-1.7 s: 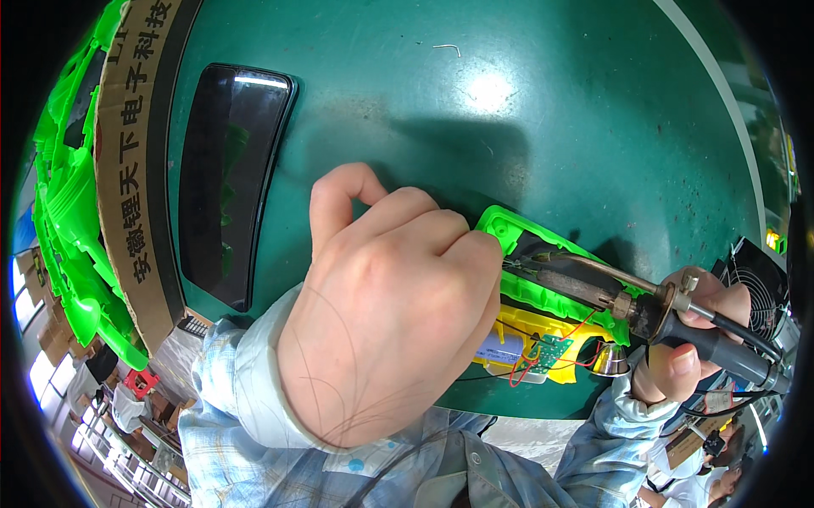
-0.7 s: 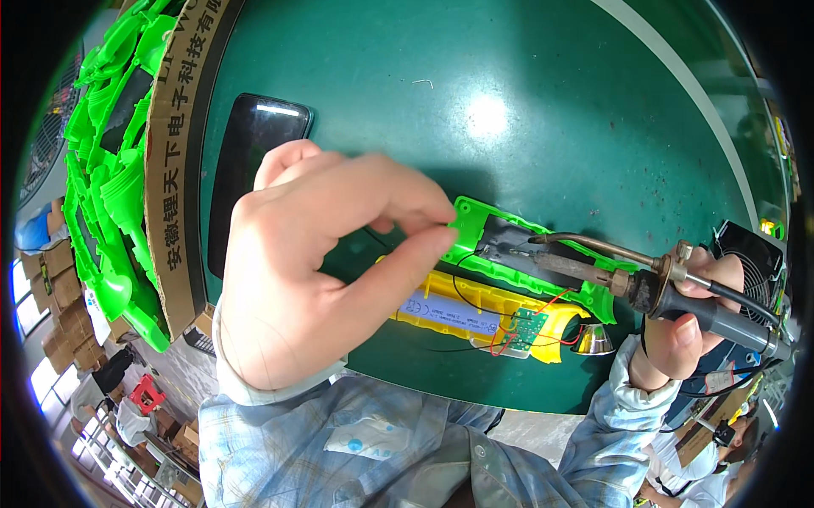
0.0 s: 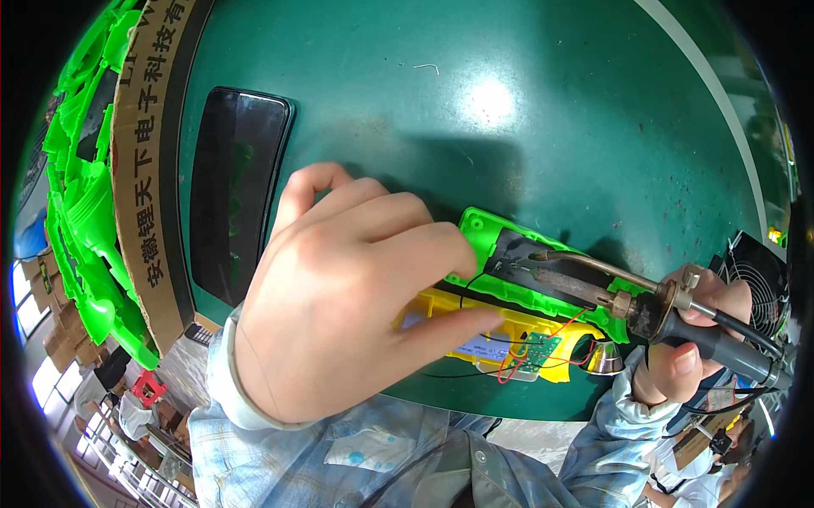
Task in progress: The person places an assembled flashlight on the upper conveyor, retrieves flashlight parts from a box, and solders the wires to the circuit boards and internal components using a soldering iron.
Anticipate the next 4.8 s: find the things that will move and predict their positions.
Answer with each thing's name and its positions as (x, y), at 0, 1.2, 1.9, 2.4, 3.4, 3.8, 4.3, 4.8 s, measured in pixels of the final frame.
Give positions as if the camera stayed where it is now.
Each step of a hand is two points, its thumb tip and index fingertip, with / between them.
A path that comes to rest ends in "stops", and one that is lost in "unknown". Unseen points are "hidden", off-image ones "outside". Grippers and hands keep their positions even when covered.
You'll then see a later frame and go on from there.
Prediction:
soldering iron with solder feed tube: (661, 320) (725, 365) (683, 459) (739, 406) (703, 275) (704, 256) (706, 251) (721, 258)
green flashlight shell half: (544, 271) (597, 299) (568, 444) (586, 326) hidden hidden hidden hidden
yellow flashlight body with battery, board and reflector: (509, 343) (509, 343) (550, 379) (564, 308) (739, 72) hidden hidden hidden
left hand: (451, 305)/(438, 280) (560, 251)/(564, 226) (470, 360)/(501, 367) (495, 303)/(533, 227) (702, 56)/(694, 19) unknown
right hand: (659, 373)/(696, 306) (729, 369)/(738, 352) (680, 460)/(688, 444) (746, 401)/(745, 391) (704, 239)/(719, 236) (704, 232)/(716, 227) (703, 232)/(719, 227) (733, 226)/(734, 223)

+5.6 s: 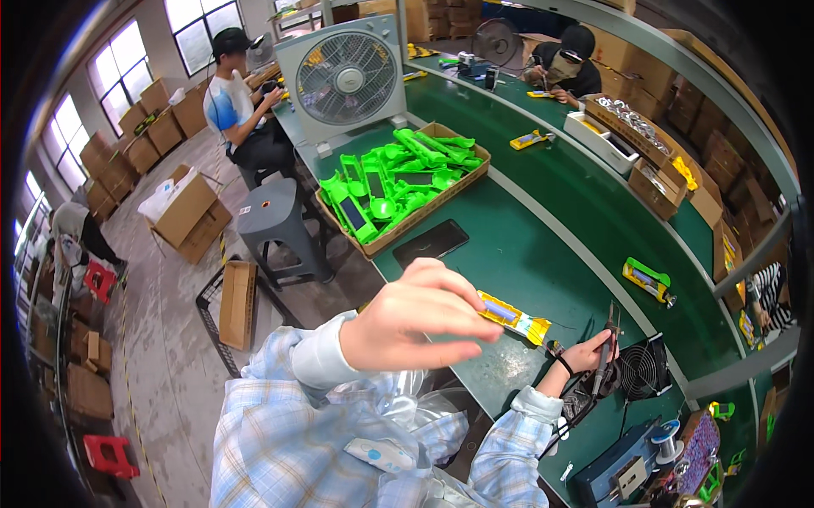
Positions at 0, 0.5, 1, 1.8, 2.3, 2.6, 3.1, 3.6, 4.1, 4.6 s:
left hand: (468, 350)/(490, 333) (421, 316)/(437, 300) (380, 276)/(427, 252) (391, 290)/(426, 269) (399, 296)/(399, 292) (391, 287)/(404, 283) (382, 280)/(410, 270) (382, 275)/(412, 255) (409, 237)/(416, 232) (401, 178)/(383, 171)

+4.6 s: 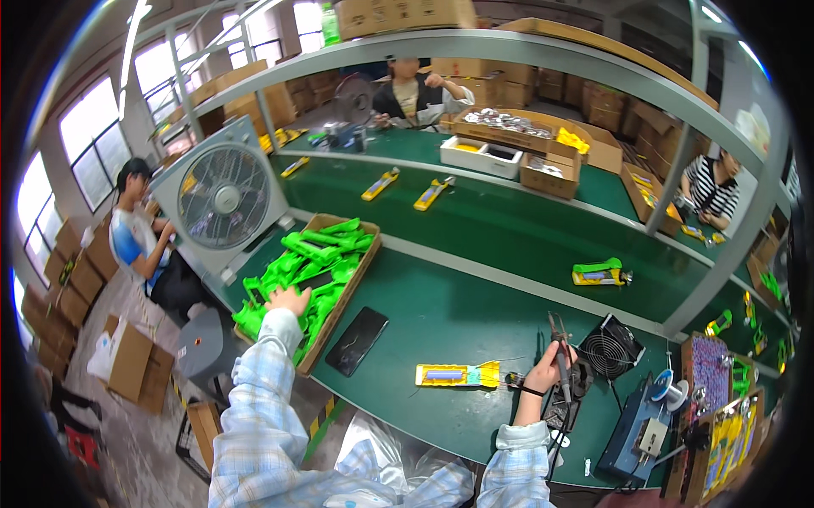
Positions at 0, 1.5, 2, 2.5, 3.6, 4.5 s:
green flashlight shell half: (295, 295) (444, 336) (453, 345) stops
left hand: (309, 291)/(291, 289) (456, 333)/(479, 329) (470, 383)/(514, 387) (475, 384)/(483, 382) (445, 370)/(462, 351) (456, 388)/(474, 364)
right hand: (557, 345)/(563, 344) (553, 348)/(561, 346) (556, 348)/(565, 346) (554, 348)/(564, 346) (565, 346)/(575, 343) (569, 347)/(579, 344)

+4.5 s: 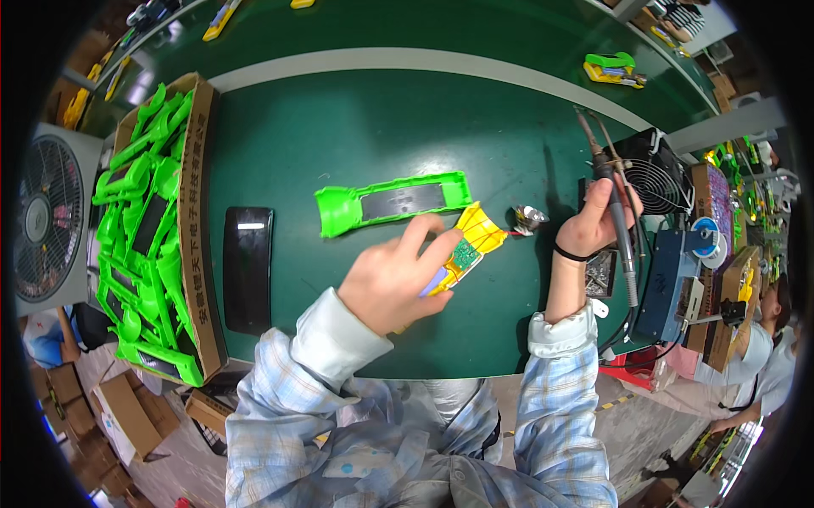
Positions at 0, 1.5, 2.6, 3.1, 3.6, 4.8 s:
soldering iron with solder feed tube: (610, 193) (594, 218) (594, 217) (578, 229) (605, 226) (565, 256)
yellow flashlight body with battery, board and reflector: (454, 258) (451, 250) (452, 247) (454, 242) (472, 258) (472, 273)
left hand: (436, 290)/(457, 244) (451, 282)/(449, 273) (448, 274)/(452, 259) (441, 271)/(447, 260) (455, 283)/(461, 272) (455, 301)/(454, 291)
right hand: (609, 184)/(620, 178) (620, 233)/(607, 208) (612, 212)/(607, 200) (594, 220)/(591, 213) (630, 222)/(626, 207) (578, 252)/(581, 236)

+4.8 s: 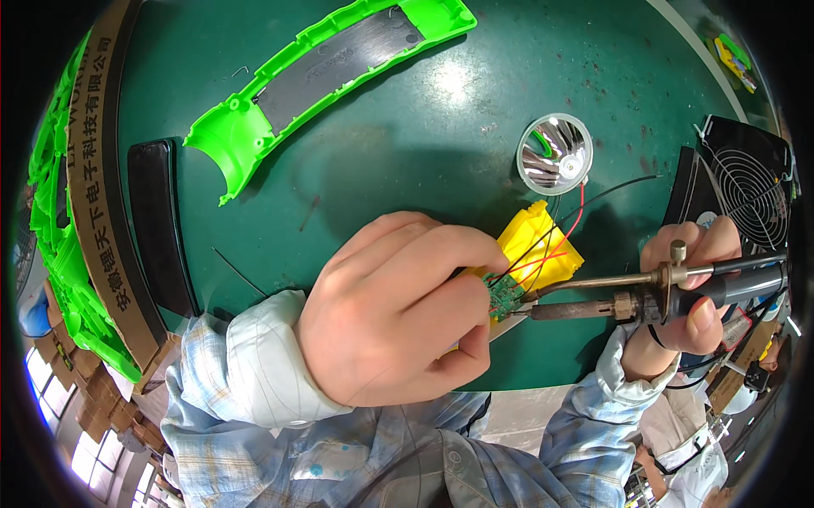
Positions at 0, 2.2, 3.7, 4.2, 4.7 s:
soldering iron with solder feed tube: (668, 300) (656, 291) (677, 294) (687, 279) (685, 277)
yellow flashlight body with battery, board and reflector: (506, 287) hidden (508, 291) (492, 341) (479, 292)
right hand: (698, 320)/(697, 271) (687, 301)/(680, 258) (707, 306)/(719, 261) (721, 288)/(709, 251) (726, 281)/(701, 244)

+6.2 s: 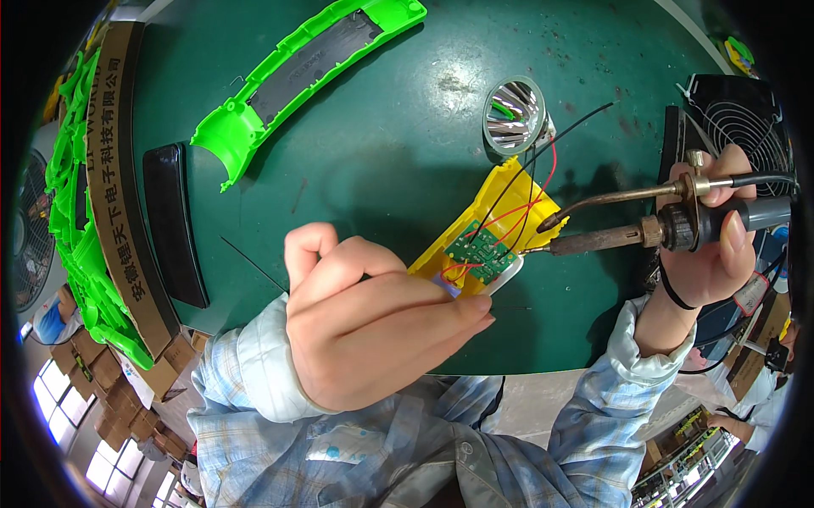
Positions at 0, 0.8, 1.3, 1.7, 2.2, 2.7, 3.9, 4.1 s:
soldering iron with solder feed tube: (693, 224) (691, 193) (662, 209) (653, 214) (650, 211) (658, 214) (684, 184) (696, 201)
yellow flashlight body with battery, board and reflector: (473, 254) (481, 252) (479, 253) (483, 253) (481, 252) hidden (449, 266) (449, 266)
left hand: (441, 313)/(458, 296) (443, 294)/(450, 297) (449, 291)/(441, 303) stops
right hand: (730, 228)/(720, 196) (730, 189)/(718, 154) (708, 202)/(678, 173) (697, 208)/(667, 174) (692, 205)/(664, 168) (700, 207)/(672, 175) (722, 186)/(697, 161) (727, 199)/(702, 174)

